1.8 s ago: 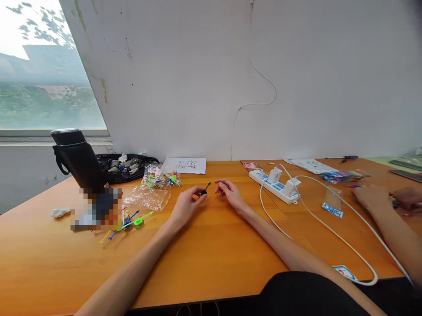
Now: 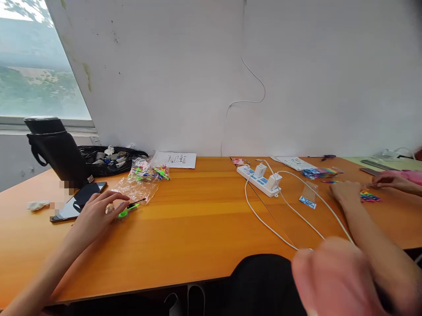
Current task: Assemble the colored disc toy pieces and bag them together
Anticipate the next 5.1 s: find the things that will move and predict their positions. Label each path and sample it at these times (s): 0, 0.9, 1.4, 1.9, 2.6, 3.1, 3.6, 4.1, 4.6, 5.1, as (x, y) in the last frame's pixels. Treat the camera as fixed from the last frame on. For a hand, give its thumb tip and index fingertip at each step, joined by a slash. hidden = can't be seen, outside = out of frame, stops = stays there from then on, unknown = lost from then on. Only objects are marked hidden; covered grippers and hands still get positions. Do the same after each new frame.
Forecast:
clear plastic bag: (135, 190) (135, 190) (135, 190) (135, 190) (135, 190) (135, 190) (135, 190) (129, 186) (163, 189) (171, 188)
left hand: (129, 203)/(128, 202) (144, 234)/(149, 232) (144, 235)/(149, 232) (143, 234)/(149, 231) (143, 237)/(148, 230) (144, 233)/(149, 232) (147, 187)/(146, 188) (157, 188)/(159, 188) (182, 208)/(189, 197) (175, 199)/(180, 198)

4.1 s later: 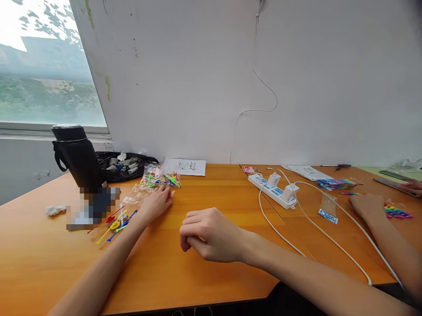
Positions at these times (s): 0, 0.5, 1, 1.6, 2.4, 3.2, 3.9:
clear plastic bag: (146, 195) (182, 200) (191, 199) (200, 198) (196, 191) (197, 192) (203, 195)
left hand: (169, 196)/(171, 197) (196, 219)/(203, 208) (190, 209)/(194, 208) (195, 200)/(197, 202) (196, 209)/(194, 180) (191, 200)/(193, 176) (196, 203)/(199, 178)
right hand: (194, 236)/(191, 250) (217, 217)/(207, 209) (215, 211)/(207, 208) (211, 197)/(210, 206) (207, 194)/(202, 197) (213, 191)/(211, 184) (212, 190)/(208, 187)

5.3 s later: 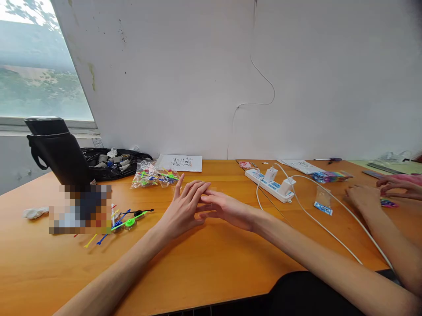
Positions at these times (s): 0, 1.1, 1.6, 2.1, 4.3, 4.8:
green disc toy with arrow stem: (130, 223) (130, 223) (128, 222) (156, 181) hidden hidden
clear plastic bag: (206, 198) (201, 189) (200, 190) hidden hidden hidden
left hand: (202, 212)/(212, 186) (190, 189)/(189, 180) (191, 195)/(190, 182) (190, 193)/(184, 175) unknown
right hand: (201, 197)/(189, 188) (150, 208)/(140, 209) (127, 217)/(116, 208) (169, 176)/(162, 178) (148, 211)/(144, 205) (136, 211)/(131, 203)

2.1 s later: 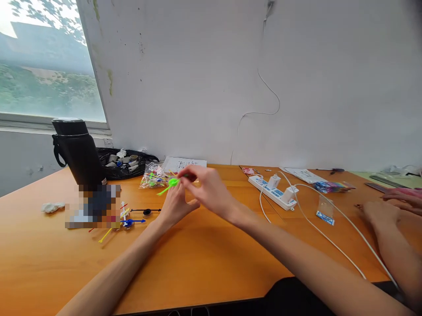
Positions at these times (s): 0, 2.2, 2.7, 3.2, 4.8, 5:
black disc toy with arrow stem: (147, 212) (147, 210) (147, 209) (202, 160) (195, 199) (195, 200)
green disc toy with arrow stem: (173, 183) hidden hidden (190, 199) stops
right hand: (183, 179)/(176, 180) (157, 210)/(153, 205) (147, 210)/(143, 202) (210, 169)/(205, 167) (146, 220)/(148, 220) (138, 225)/(145, 222)

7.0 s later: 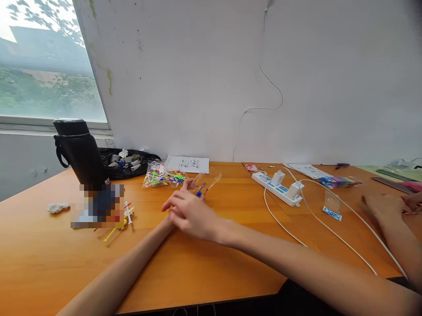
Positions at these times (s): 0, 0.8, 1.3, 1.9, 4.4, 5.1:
white disc toy with stem: (129, 212) (134, 208) (161, 157) (201, 175) hidden (194, 192)
yellow disc toy with stem: (121, 224) (121, 224) (121, 224) (121, 224) (147, 192) (195, 181)
clear plastic bag: (207, 185) (203, 185) (200, 187) (196, 190) (206, 178) (198, 181)
right hand: (174, 210)/(165, 211) (140, 217)/(142, 221) (166, 154)/(162, 156) (207, 167)/(203, 173) (147, 183)/(148, 187) (204, 164)/(199, 165)

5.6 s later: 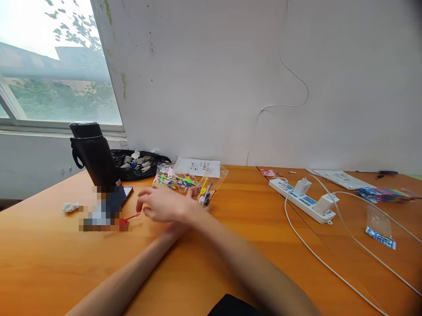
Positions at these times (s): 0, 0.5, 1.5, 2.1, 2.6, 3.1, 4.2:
blue disc toy with arrow stem: hidden hidden (207, 196) (207, 196) (204, 195) (208, 197) (211, 215)
white disc toy with stem: hidden hidden (202, 200) (201, 199) (198, 199) (207, 204) (215, 223)
yellow disc toy with stem: hidden hidden (203, 192) (202, 191) (198, 192) (203, 201) (207, 217)
red disc toy with stem: (123, 224) (148, 188) (211, 175) (205, 184) (201, 186) hidden (201, 214)
clear plastic bag: (210, 186) (212, 184) (208, 187) (206, 188) (203, 189) (206, 198) (208, 215)
right hand: (148, 206)/(143, 211) (160, 185)/(154, 191) (218, 165)/(213, 166) (210, 174)/(205, 173) (202, 176)/(196, 170) (208, 177)/(198, 171) (220, 193)/(221, 203)

